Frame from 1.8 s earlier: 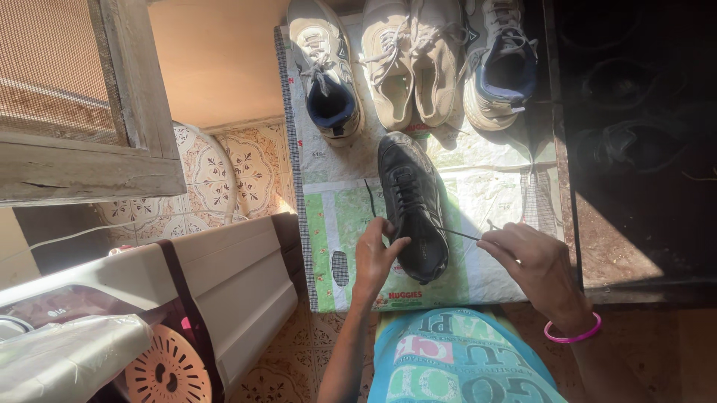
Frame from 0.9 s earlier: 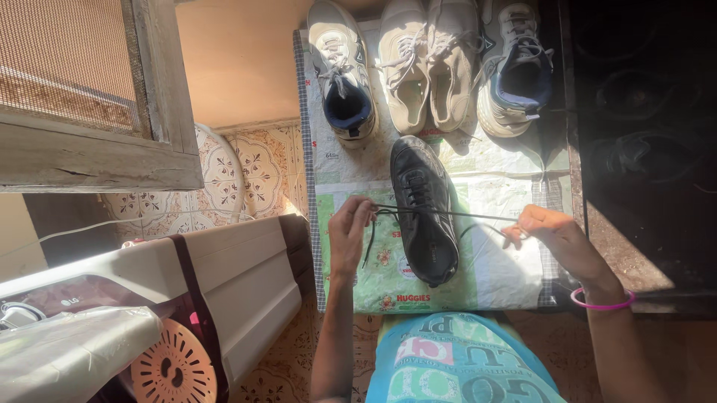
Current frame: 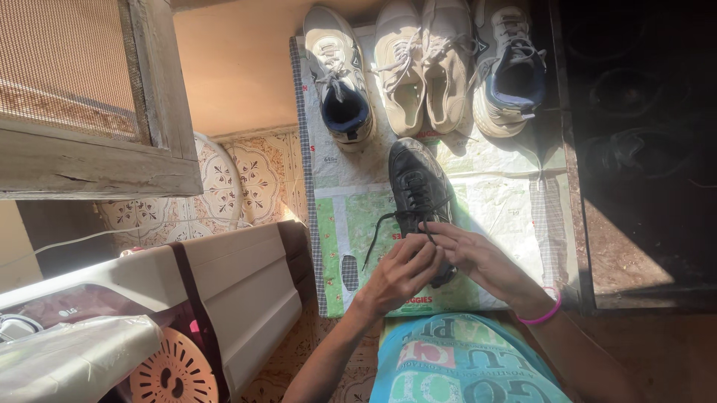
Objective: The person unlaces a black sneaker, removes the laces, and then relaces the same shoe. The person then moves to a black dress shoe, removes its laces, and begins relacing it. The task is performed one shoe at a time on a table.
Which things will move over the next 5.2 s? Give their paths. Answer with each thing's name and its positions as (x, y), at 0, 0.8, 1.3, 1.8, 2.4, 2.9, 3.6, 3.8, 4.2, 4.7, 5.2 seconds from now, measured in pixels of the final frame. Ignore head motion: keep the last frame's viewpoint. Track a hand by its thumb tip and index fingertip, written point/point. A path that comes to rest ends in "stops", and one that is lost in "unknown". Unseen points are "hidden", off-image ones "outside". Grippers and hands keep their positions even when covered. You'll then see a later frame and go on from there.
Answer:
black sneaker: (421, 207) (421, 211) (422, 212) (429, 218) (417, 215) (423, 211) (427, 219) (411, 208) (420, 190) (435, 189) (443, 219)
left hand: (430, 269)/(441, 248) (431, 230)/(431, 224) (438, 228)/(434, 217) (375, 161)/(387, 154) (401, 176)/(385, 143) (392, 220)/(379, 230) (413, 203)/(406, 197) (417, 198)/(410, 190) (434, 175)/(431, 165) (433, 197)/(430, 163) (442, 219)/(444, 212)
right hand: (452, 251)/(430, 226) (447, 229)/(444, 213) (452, 221)/(449, 216) (433, 239)/(434, 198) (462, 203)/(447, 220) (475, 198)/(470, 218) (430, 241)/(417, 221) (423, 222)/(419, 209) (438, 188)/(442, 184) (454, 194)/(450, 182) (448, 219)/(461, 235)

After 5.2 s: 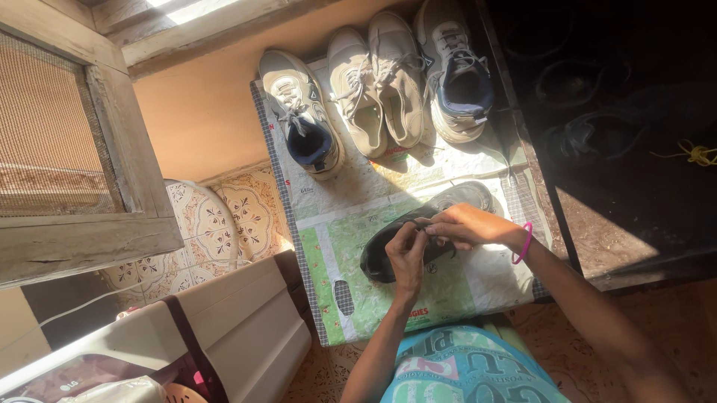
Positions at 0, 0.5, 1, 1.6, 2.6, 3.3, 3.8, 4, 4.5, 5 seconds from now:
black sneaker: (427, 231) (433, 227) (439, 225) (430, 240) (423, 233) (409, 236) (618, 196) (640, 199) (652, 197) (643, 212)
black sneaker: (605, 134) (605, 134) (605, 134) (605, 134) (605, 134) (605, 134) (605, 134) (605, 134) (625, 105) (616, 158)
left hand: (427, 231)/(427, 223) (377, 222)/(387, 236) (387, 249)/(387, 227) (420, 249)/(428, 254) (399, 249)/(402, 243) (372, 246)/(372, 243) (562, 186)/(566, 176) (603, 197)/(603, 187) (579, 146)/(582, 136) (578, 204)/(591, 196)
right hand: (431, 230)/(448, 242) (492, 199)/(488, 225) (526, 217)/(529, 244) (432, 206)/(434, 208) (412, 252)/(413, 242) (456, 249)/(457, 239) (691, 237)/(685, 223) (664, 219)/(668, 202) outside (707, 177)/(709, 150)

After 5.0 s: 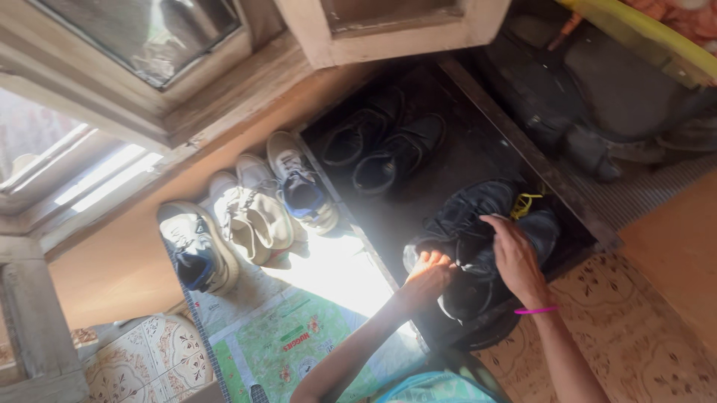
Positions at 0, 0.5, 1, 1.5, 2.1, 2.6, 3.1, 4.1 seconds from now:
black sneaker: (459, 227) (449, 241) stops
black leather dress shoe: (399, 154) (402, 148) (341, 194) (286, 319) (271, 349) (260, 355) (269, 349) (241, 349)
left hand: (442, 276)/(449, 266) (372, 167)/(372, 149) (340, 231)/(333, 235) (301, 339)/(298, 350) (278, 367)/(282, 361) (231, 383)/(234, 378) (240, 371)/(235, 352) (247, 372)/(242, 363)
right hand: (496, 235)/(485, 214) (390, 185)/(401, 168) (380, 216)/(375, 183) (321, 335)/(318, 304) (339, 342)/(343, 351) (317, 330)/(315, 344) (325, 303)/(323, 309) (276, 351)/(280, 357)

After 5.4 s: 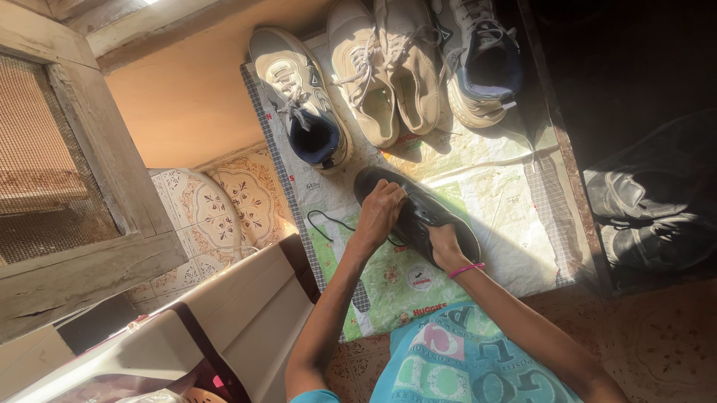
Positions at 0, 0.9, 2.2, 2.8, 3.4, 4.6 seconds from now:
black leather dress shoe: (417, 217) (417, 216) (418, 214) (428, 230) (434, 238) (427, 234)
left hand: (405, 201)/(404, 198) (406, 199)/(407, 194) (407, 196)/(414, 182) (389, 253)/(393, 229) (382, 246)/(379, 231) (400, 258)/(398, 252)
right hand: (418, 212)/(415, 204) (411, 203)/(409, 197) (412, 202)/(414, 194) (573, 213)/(574, 208) (489, 260)/(473, 235) (441, 231)/(426, 230)

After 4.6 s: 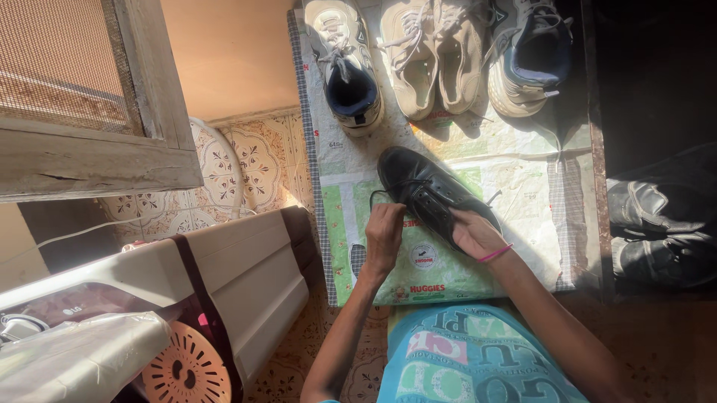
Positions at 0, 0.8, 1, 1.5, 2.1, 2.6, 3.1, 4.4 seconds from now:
black leather dress shoe: (435, 201) (433, 200) (434, 198) (431, 192) (436, 197) (436, 195) (440, 196) (466, 213)
left hand: (403, 217)/(403, 209) (406, 203)/(411, 194) (405, 202)/(412, 194) (406, 191)/(411, 186) (414, 192)/(419, 186) (413, 192)/(422, 186) (417, 194)/(424, 185) (465, 221)/(463, 215)
right hand: (448, 204)/(432, 201) (426, 197)/(421, 197) (426, 195)/(420, 191) (420, 190)/(415, 181) (427, 198)/(423, 194) (427, 186)/(425, 182) (428, 193)/(426, 188) (469, 208)/(462, 189)

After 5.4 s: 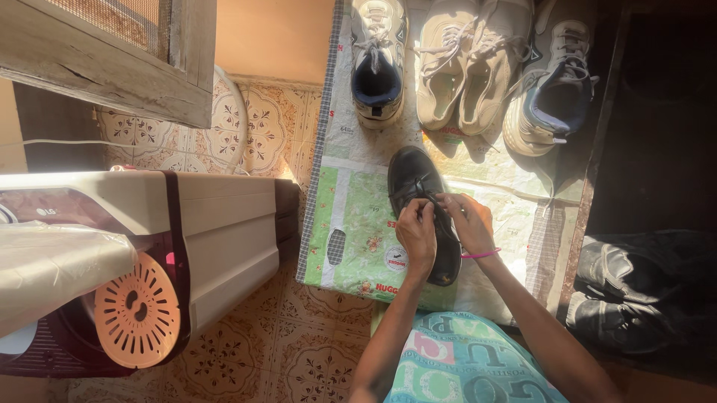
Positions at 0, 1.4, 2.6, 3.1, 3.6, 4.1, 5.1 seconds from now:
black leather dress shoe: (423, 214) (426, 217) (439, 221) (437, 200) (432, 196) (427, 199) (427, 191)
left hand: (431, 203)/(430, 204) (433, 209)/(425, 202) (433, 180)/(438, 168) (406, 204)/(411, 192) (414, 205)/(421, 197) (414, 197)/(418, 190) (420, 182)/(424, 173)
right hand: (447, 200)/(439, 195) (439, 206)/(442, 197) (459, 220)/(473, 186) (462, 234)/(459, 219) (434, 198)/(430, 199) (424, 196)/(421, 200) (427, 192)/(422, 191)

